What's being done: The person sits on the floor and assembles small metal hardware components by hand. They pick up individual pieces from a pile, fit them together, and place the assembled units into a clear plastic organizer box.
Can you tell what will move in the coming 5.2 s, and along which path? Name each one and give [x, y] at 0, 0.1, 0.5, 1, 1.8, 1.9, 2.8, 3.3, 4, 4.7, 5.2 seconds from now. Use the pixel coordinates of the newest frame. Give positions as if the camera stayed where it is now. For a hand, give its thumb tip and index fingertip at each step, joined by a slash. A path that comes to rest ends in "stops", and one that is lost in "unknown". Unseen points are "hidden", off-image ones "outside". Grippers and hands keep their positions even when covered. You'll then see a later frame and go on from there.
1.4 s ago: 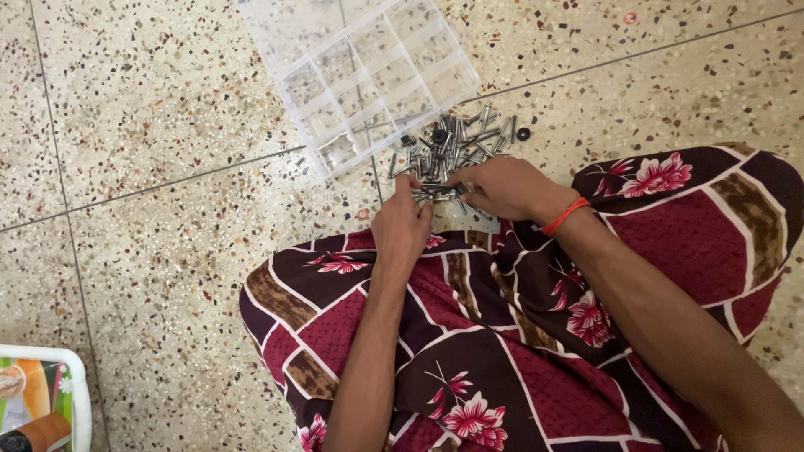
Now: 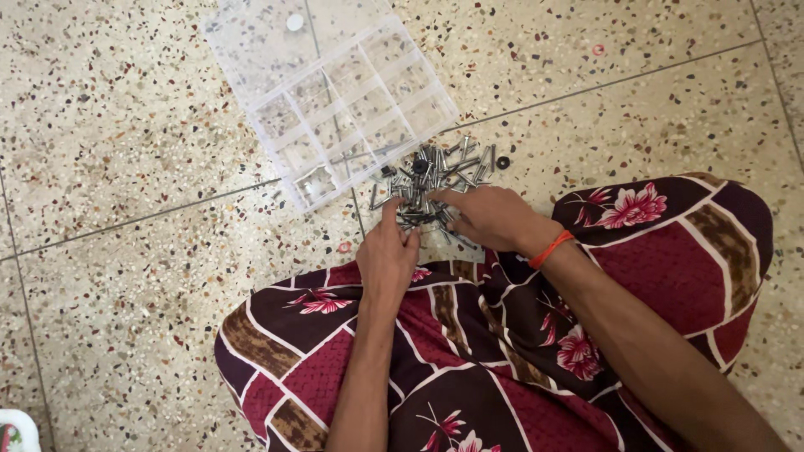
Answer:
small silver bolt: hidden hidden hidden hidden hidden hidden hidden hidden hidden [403, 199] [429, 206]
left hand: [416, 232]/[402, 202] [415, 231]/[400, 200] [416, 231]/[399, 201] [413, 229]/[393, 196] [421, 229]/[396, 193] [423, 229]/[398, 194] [422, 229]/[384, 183] [401, 208]/[396, 184] [402, 201]/[400, 195] [400, 200]/[394, 197] [433, 204]/[431, 202]
right hand: [453, 229]/[431, 195] [451, 232]/[428, 197] [450, 233]/[428, 197] [446, 228]/[427, 190] [444, 227]/[431, 180] [442, 223]/[432, 172] [444, 224]/[431, 178] [439, 225]/[425, 183] [441, 229]/[430, 181] [438, 224]/[436, 180] [435, 216]/[438, 204]

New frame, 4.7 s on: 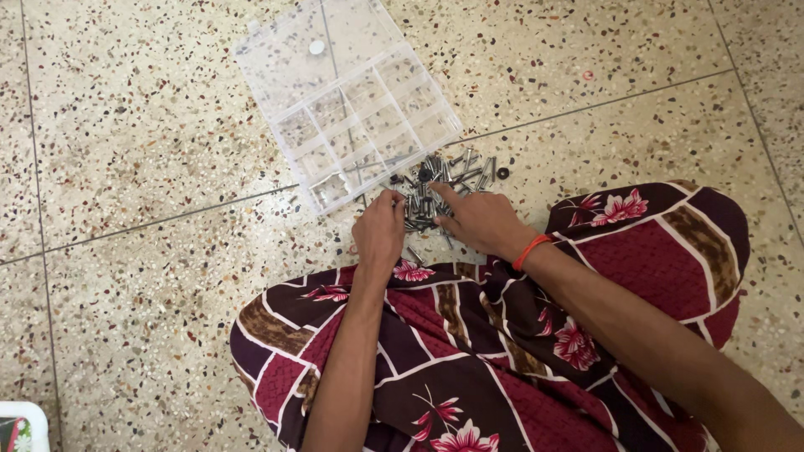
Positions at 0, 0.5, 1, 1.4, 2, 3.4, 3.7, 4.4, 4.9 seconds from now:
small silver bolt: [404, 201] [428, 204] stops
left hand: [401, 201]/[397, 199] [432, 202]/[430, 202] [430, 206]/[434, 204] [425, 201]/[437, 212] [425, 204]/[430, 210] [422, 205]/[428, 204] [419, 203]/[425, 204] [420, 207]/[425, 203] [420, 206]/[426, 210]
right hand: [436, 221]/[434, 182] [434, 212]/[436, 202] [437, 208]/[435, 198] stops

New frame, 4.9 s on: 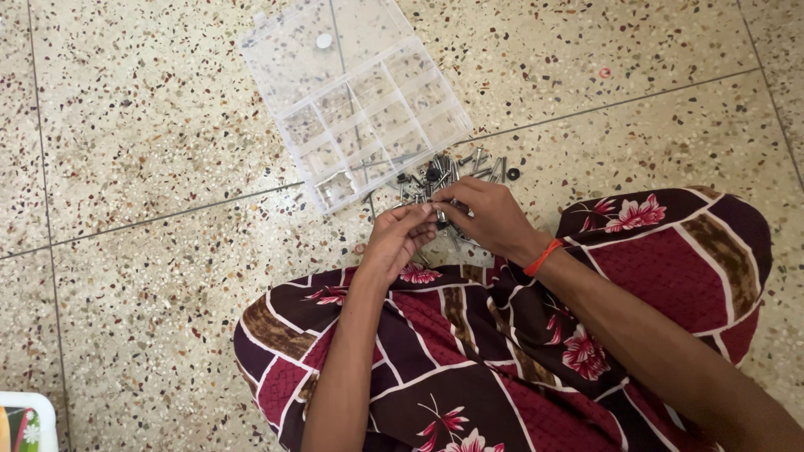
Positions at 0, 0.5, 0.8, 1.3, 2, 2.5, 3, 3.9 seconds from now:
small silver bolt: [431, 205] [396, 187] [379, 156] hidden hidden hidden hidden hidden
small metal nut: [437, 205] [455, 197] hidden hidden hidden [453, 193] stops
left hand: [425, 207]/[432, 212] [394, 192]/[394, 188] [374, 162]/[372, 155] [376, 163]/[376, 156] [373, 161]/[376, 155] [388, 173]/[387, 157] [409, 196]/[415, 179] [415, 197]/[411, 195]
right hand: [440, 208]/[439, 199] [444, 203]/[440, 192] [446, 206]/[438, 189] [446, 204]/[436, 188] [446, 205]/[437, 189] [456, 201]/[448, 189] [456, 208]/[449, 192] [456, 208]/[450, 195]

